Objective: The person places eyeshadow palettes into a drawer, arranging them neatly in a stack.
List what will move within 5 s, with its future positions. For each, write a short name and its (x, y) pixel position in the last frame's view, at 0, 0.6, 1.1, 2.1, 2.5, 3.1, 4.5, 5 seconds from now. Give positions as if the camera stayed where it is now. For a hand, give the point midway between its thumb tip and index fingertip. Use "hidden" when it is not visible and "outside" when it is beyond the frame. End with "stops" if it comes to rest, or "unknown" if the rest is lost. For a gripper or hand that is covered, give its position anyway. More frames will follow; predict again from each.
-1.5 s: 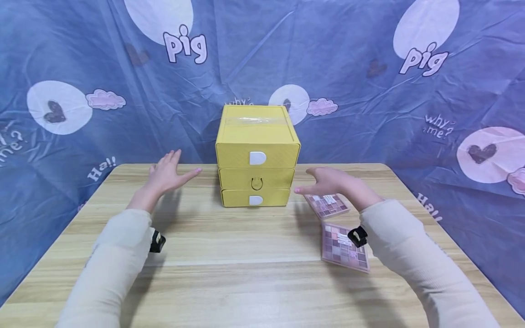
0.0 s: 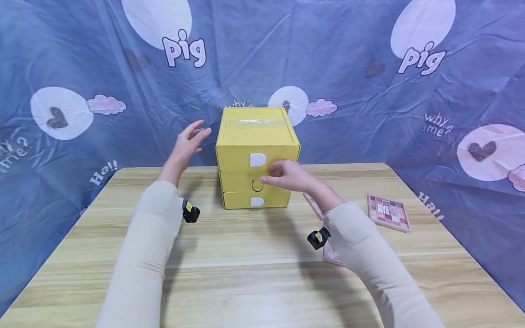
yellow drawer with white handle: (258, 158) (258, 158) (258, 158) (259, 160) (259, 164) (261, 168) (262, 180) (262, 185)
left hand: (209, 123) (219, 122) (225, 126) stops
right hand: (269, 176) (263, 172) (263, 169) (264, 171) (264, 176) (266, 187) (269, 209) (270, 222)

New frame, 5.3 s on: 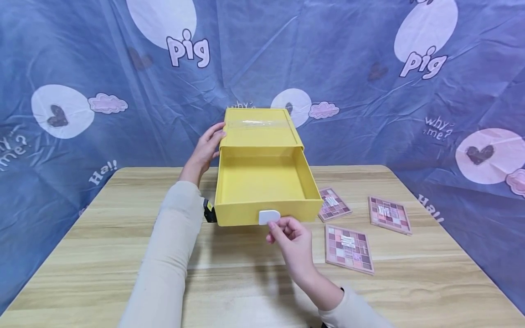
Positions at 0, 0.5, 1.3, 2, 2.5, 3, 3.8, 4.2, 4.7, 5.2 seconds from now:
right hand: (275, 228) (275, 234) (275, 238) (289, 241) (323, 234) (348, 242) (358, 251) stops

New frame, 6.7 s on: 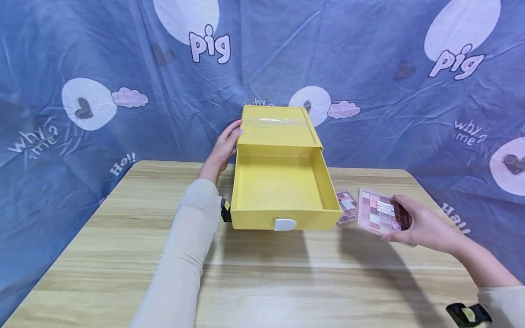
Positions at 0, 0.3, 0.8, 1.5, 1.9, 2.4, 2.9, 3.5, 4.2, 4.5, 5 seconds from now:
pink eyeshadow palette: (384, 216) (384, 206) (383, 189) (362, 169) (347, 165) (322, 166) (296, 173) (276, 183) (266, 190) (264, 192) (263, 194)
right hand: (395, 220) (397, 209) (396, 191) (375, 169) (360, 163) (333, 164) (305, 174) (285, 185) (275, 192) stops

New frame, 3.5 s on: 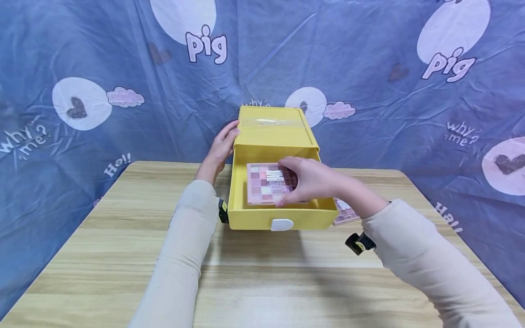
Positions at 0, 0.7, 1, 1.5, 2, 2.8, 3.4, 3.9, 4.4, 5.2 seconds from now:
pink eyeshadow palette: (274, 183) (264, 190) (262, 192) (261, 194) stops
right hand: (282, 185) (272, 192) (270, 193) (271, 196) (269, 193) (275, 173) (295, 143) (327, 128) (349, 146) (347, 185)

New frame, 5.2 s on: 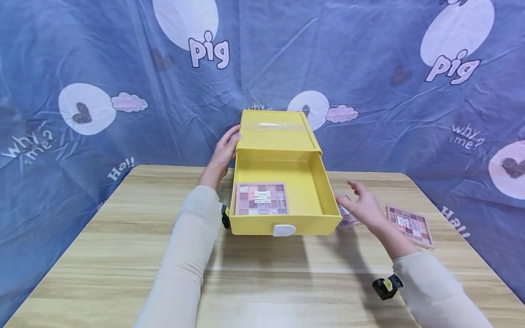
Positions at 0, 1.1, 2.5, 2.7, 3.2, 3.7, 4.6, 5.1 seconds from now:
pink eyeshadow palette: (347, 216) (345, 208) (345, 211) (346, 211) (346, 211) (346, 198) (351, 172) (355, 167)
right hand: (351, 189) (352, 216) (350, 228) (351, 227) (354, 226) (359, 211) (370, 184) (377, 173)

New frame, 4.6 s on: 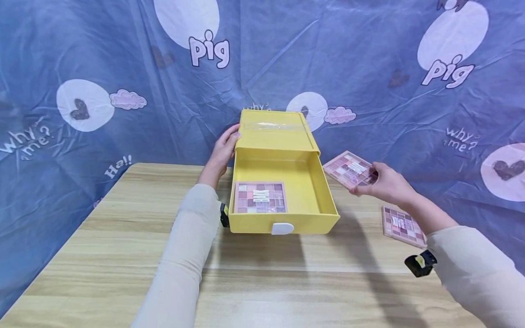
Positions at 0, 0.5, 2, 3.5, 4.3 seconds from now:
pink eyeshadow palette: (350, 171) (354, 167) (336, 150) (272, 180) (264, 191)
right hand: (367, 184) (374, 173) (357, 155) (292, 182) (283, 191)

